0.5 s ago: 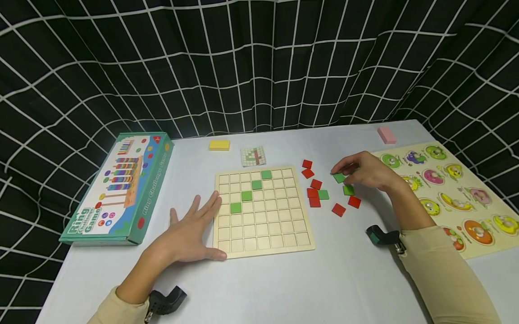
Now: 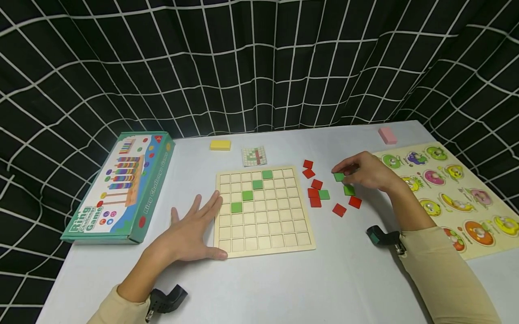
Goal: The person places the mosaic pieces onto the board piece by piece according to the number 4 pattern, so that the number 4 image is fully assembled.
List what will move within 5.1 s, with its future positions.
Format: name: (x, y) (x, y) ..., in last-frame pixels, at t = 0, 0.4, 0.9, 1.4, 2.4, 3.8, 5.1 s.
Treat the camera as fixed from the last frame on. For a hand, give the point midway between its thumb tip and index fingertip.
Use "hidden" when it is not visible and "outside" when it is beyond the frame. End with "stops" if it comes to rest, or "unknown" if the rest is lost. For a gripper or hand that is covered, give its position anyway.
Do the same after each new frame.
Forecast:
green square tile: (340, 176) (339, 175) (333, 174) (322, 175) (284, 192) (247, 218) (237, 219)
right hand: (342, 177) (342, 175) (336, 173) (326, 174) (290, 192) (253, 220) (244, 220)

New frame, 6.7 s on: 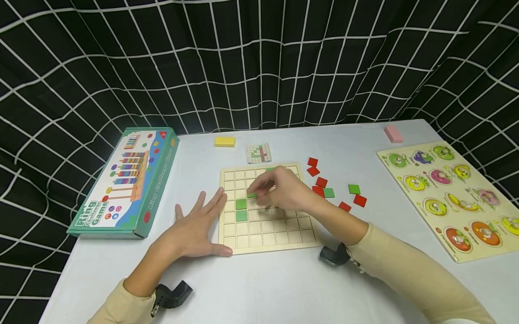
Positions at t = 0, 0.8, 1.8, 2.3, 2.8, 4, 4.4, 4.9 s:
bright green square tile: (354, 189) (354, 189) (354, 189) (354, 189) (354, 187) (349, 183) (341, 184) (324, 188)
right hand: (259, 198) (304, 184) (350, 181) (355, 187) (356, 187) (353, 183) (345, 183) (329, 188)

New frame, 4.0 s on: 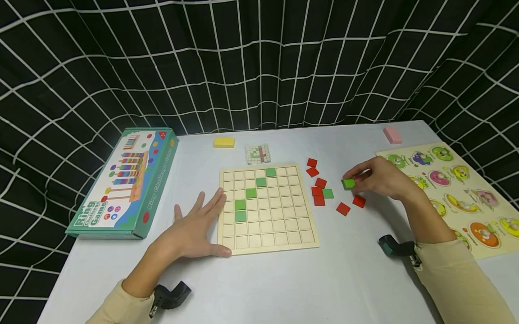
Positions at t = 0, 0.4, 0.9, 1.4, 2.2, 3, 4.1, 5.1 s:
bright green square tile: (349, 184) (340, 185) (324, 189) (307, 196) (282, 208) (263, 213) (253, 214) (252, 214)
right hand: (352, 183) (345, 184) (329, 189) (312, 197) (288, 209) (270, 215) (259, 215) (258, 216)

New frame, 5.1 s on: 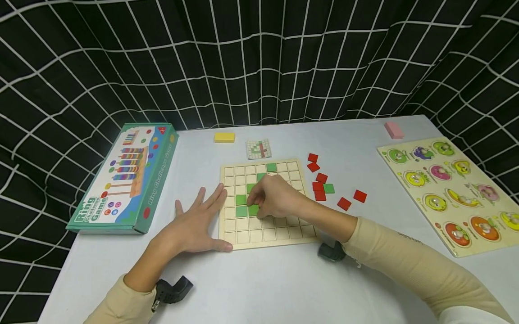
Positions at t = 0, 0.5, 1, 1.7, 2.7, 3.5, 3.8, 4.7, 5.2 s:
green square tile: (328, 188) (328, 188) (328, 188) (328, 188) (328, 188) (329, 188) (329, 188) (323, 186) (316, 188)
right hand: (259, 212) (261, 209) (283, 194) (320, 182) (334, 187) (333, 189) (334, 189) (327, 187) (321, 189)

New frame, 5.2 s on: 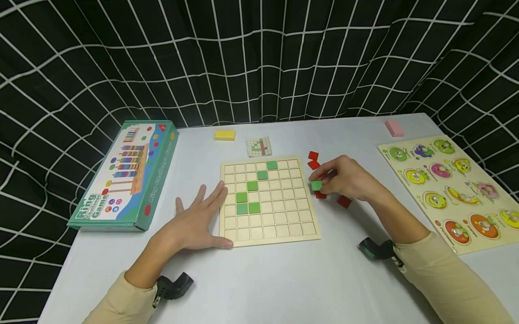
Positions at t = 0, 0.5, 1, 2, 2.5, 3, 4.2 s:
green square tile: (316, 185) (308, 188) (301, 190) (280, 202) (273, 204) (268, 206) (266, 206)
right hand: (321, 187) (312, 188) (307, 191) (286, 203) (278, 207) (274, 208) (272, 209)

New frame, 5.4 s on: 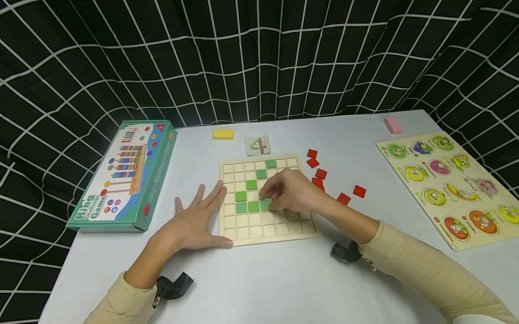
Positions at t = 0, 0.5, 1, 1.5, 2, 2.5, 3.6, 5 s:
red square tile: (312, 153) (312, 153) (312, 153) (312, 153) (312, 153) (312, 153) (315, 153) (303, 158)
right hand: (271, 202) (282, 188) (299, 168) (313, 152) (318, 150) (319, 153) (320, 152) (309, 158)

